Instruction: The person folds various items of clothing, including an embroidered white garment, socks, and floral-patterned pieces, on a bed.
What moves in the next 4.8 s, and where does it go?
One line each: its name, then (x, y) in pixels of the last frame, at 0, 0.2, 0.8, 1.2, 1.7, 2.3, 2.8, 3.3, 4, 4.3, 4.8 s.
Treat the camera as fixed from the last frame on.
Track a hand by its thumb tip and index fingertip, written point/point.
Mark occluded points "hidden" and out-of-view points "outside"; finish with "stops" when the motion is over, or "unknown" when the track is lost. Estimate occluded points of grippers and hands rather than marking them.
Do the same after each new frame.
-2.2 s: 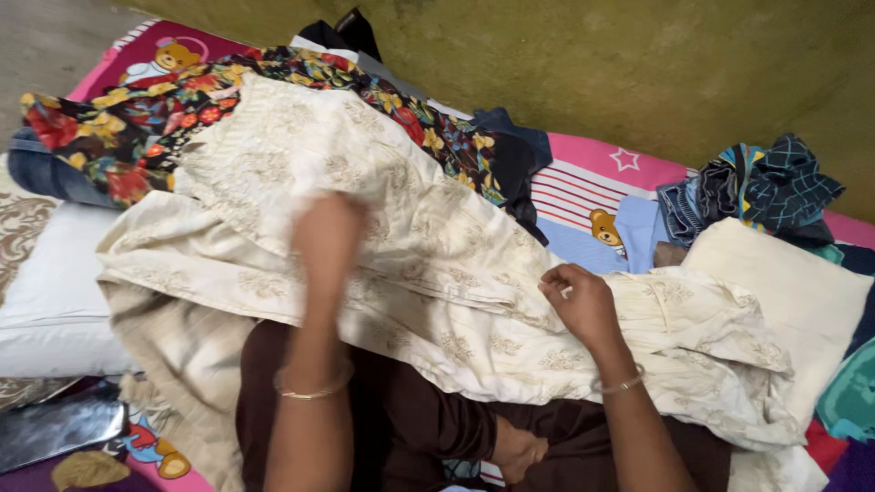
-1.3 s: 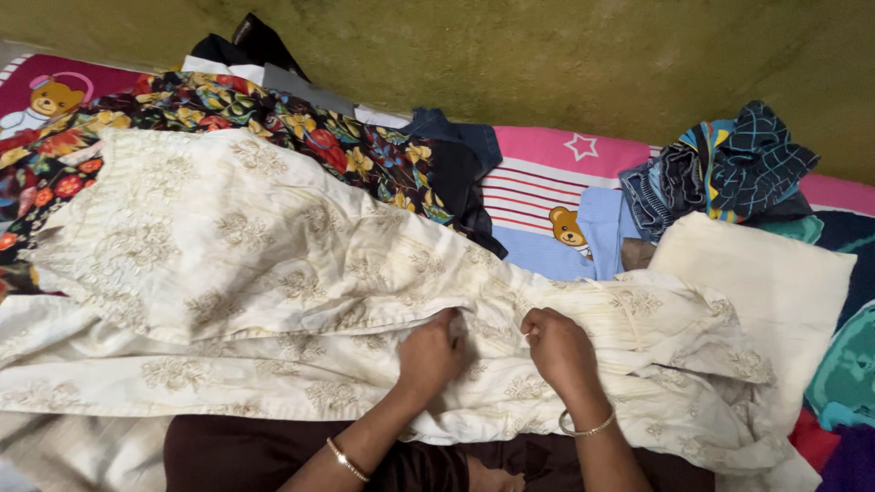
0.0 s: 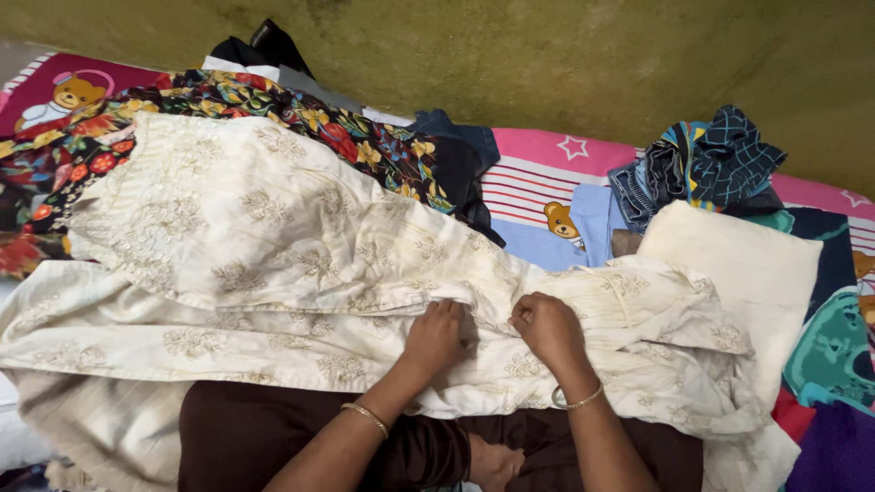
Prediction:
white embroidered garment: (396, 287) (395, 287) (388, 288) (391, 291) (409, 293) (404, 293) (399, 296) (405, 301) (386, 286) (400, 283) (442, 286)
left hand: (465, 345)/(461, 316) (472, 340)/(467, 311) (482, 318)/(482, 309) (488, 317)/(487, 307) (413, 412)/(413, 402) (436, 381)/(426, 363) (418, 421)/(439, 390) (443, 384)/(447, 368) (411, 337)/(401, 321) (329, 274)/(325, 262) (190, 266)/(191, 258)
right hand: (512, 323)/(518, 318) (500, 336)/(504, 317) (516, 291)/(518, 286) (498, 318)/(497, 299) (501, 317)/(510, 311) (488, 341)/(470, 330) (500, 341)/(481, 328) (458, 376)/(451, 347) (480, 374)/(458, 347) (523, 354)/(504, 328) (624, 311)/(627, 283)

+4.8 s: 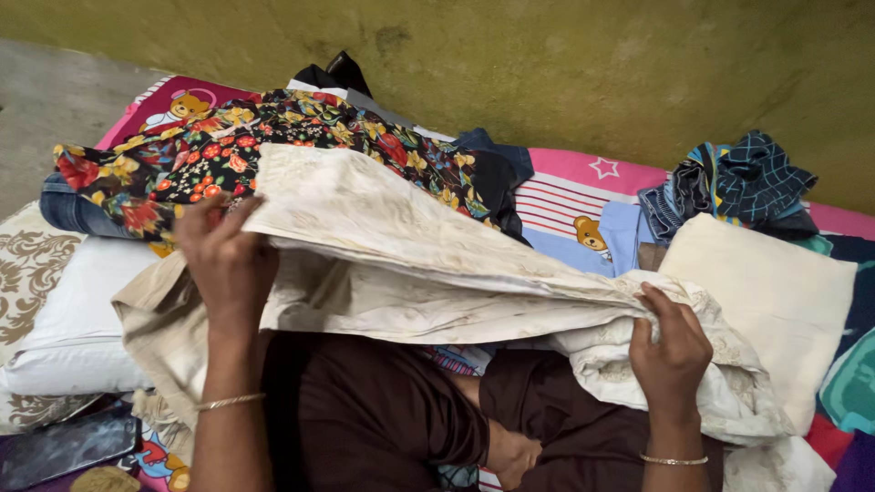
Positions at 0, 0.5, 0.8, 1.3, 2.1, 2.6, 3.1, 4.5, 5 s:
white embroidered garment: (472, 273) (549, 287) (577, 288) (600, 291) (606, 291) (598, 292) stops
left hand: (264, 238)/(265, 231) (369, 305)/(369, 296) (402, 257)/(416, 251) (409, 319)/(414, 314) (461, 311)/(469, 294) (438, 324)/(436, 320) (449, 321)/(449, 313) (469, 319)/(469, 314) (466, 312)/(466, 306)
right hand: (645, 316)/(647, 286) (704, 310)/(737, 292) (738, 312)/(770, 295) (772, 320)/(796, 308) (763, 313)/(790, 302) (760, 313)/(786, 302) (764, 314)/(789, 304) stops

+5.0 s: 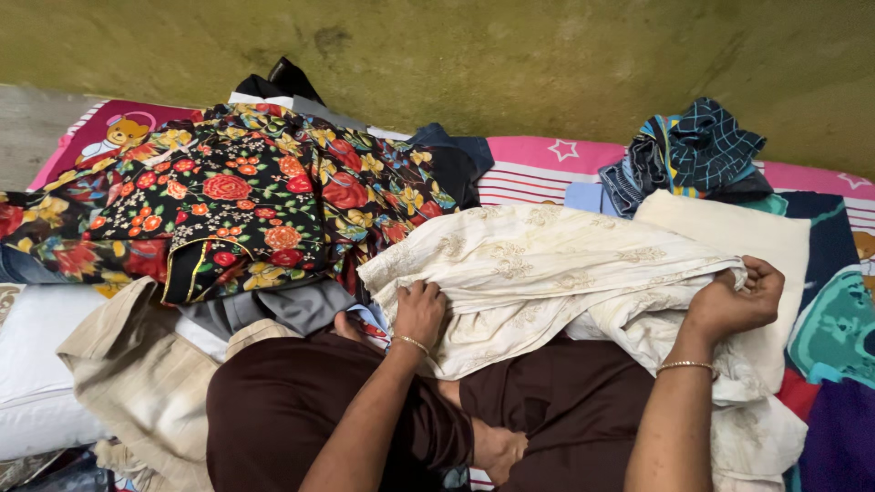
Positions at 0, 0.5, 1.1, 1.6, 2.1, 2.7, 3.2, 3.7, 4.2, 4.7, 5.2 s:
left hand: (439, 309)/(438, 302) (429, 325)/(425, 317) (372, 306)/(375, 294) (375, 270)/(386, 257) (442, 366)/(433, 353) (396, 342)/(390, 334) (411, 340)/(410, 336) (448, 370)/(441, 359) (391, 334)/(410, 318) (366, 279)/(373, 270) (420, 375)/(421, 365)

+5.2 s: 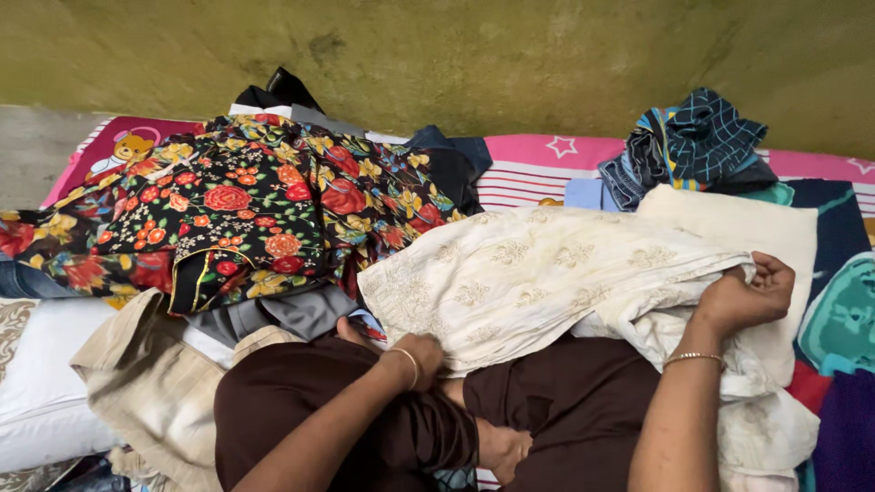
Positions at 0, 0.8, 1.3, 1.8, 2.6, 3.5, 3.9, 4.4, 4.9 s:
white embroidered garment: (571, 276) (524, 240) (538, 188) (359, 175) (369, 248) (385, 211) (377, 214) (368, 220) (391, 251)
left hand: (427, 375)/(428, 365) (195, 230)/(199, 206) (205, 76)/(212, 83) outside/(6, 172) (449, 333)/(472, 289) (379, 258)/(400, 234) (375, 256)/(393, 237) (368, 266)/(391, 247) (475, 318)/(488, 291)
right hand: (738, 263)/(756, 257) (749, 233)/(769, 217) (731, 166)/(724, 150) (526, 272)/(517, 252) (454, 339)/(446, 322) (572, 316)/(571, 306) (554, 329)/(558, 299) (650, 357)/(620, 332) (656, 354)/(639, 335)

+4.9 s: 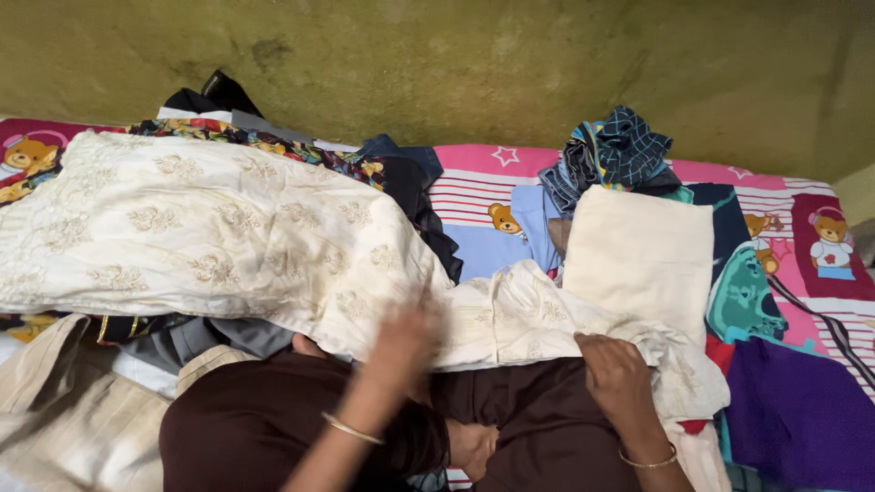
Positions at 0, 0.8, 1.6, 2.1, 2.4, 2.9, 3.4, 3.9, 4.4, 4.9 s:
white embroidered garment: (342, 267) (366, 269) (385, 285) (386, 279) (394, 283) (396, 281) (391, 277) (399, 285) (395, 280) (393, 280)
left hand: (430, 331)/(443, 303) (495, 362)/(516, 332) (513, 397)/(542, 368) (511, 396)/(542, 365) (501, 379)/(541, 358) (487, 400)/(506, 385) (487, 393)/(506, 371) (495, 384)/(528, 359) (501, 357)/(503, 341) (530, 402)/(546, 359)
right hand: (594, 353)/(579, 336) (710, 370)/(677, 344) (768, 464)/(769, 458) (697, 433)/(703, 466) (717, 437)/(717, 458) outside (716, 443)/(693, 423) (834, 414)/(811, 376) (821, 421)/(795, 387) (825, 437)/(809, 411)

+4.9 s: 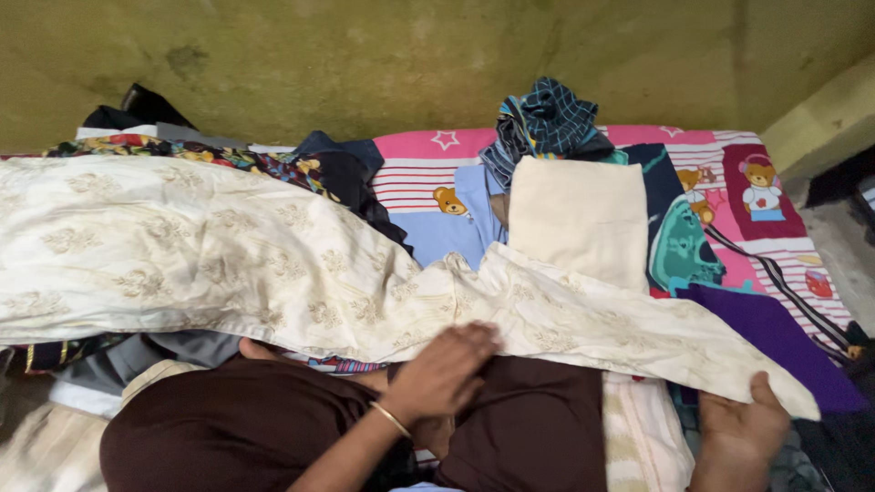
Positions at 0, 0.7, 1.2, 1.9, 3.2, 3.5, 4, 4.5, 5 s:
white embroidered garment: (342, 280) (258, 265) (262, 261) (290, 274) (293, 269) (290, 269) (284, 268) (268, 273) (277, 269)
left hand: (484, 379)/(494, 335) (526, 376)/(516, 361) (502, 371)/(505, 362) (484, 437)/(494, 424) (483, 435)/(494, 421) (483, 438)/(493, 424) (492, 433)/(508, 415) (498, 425)/(527, 394) (395, 285)/(381, 285)
right hand: (766, 371)/(751, 349) (501, 302)/(496, 248) (549, 269)/(539, 254) (629, 323)/(619, 345) (628, 330)/(629, 328) (627, 301)/(624, 309) (593, 322)/(633, 295) (605, 319)/(629, 315) (604, 354)/(636, 342)

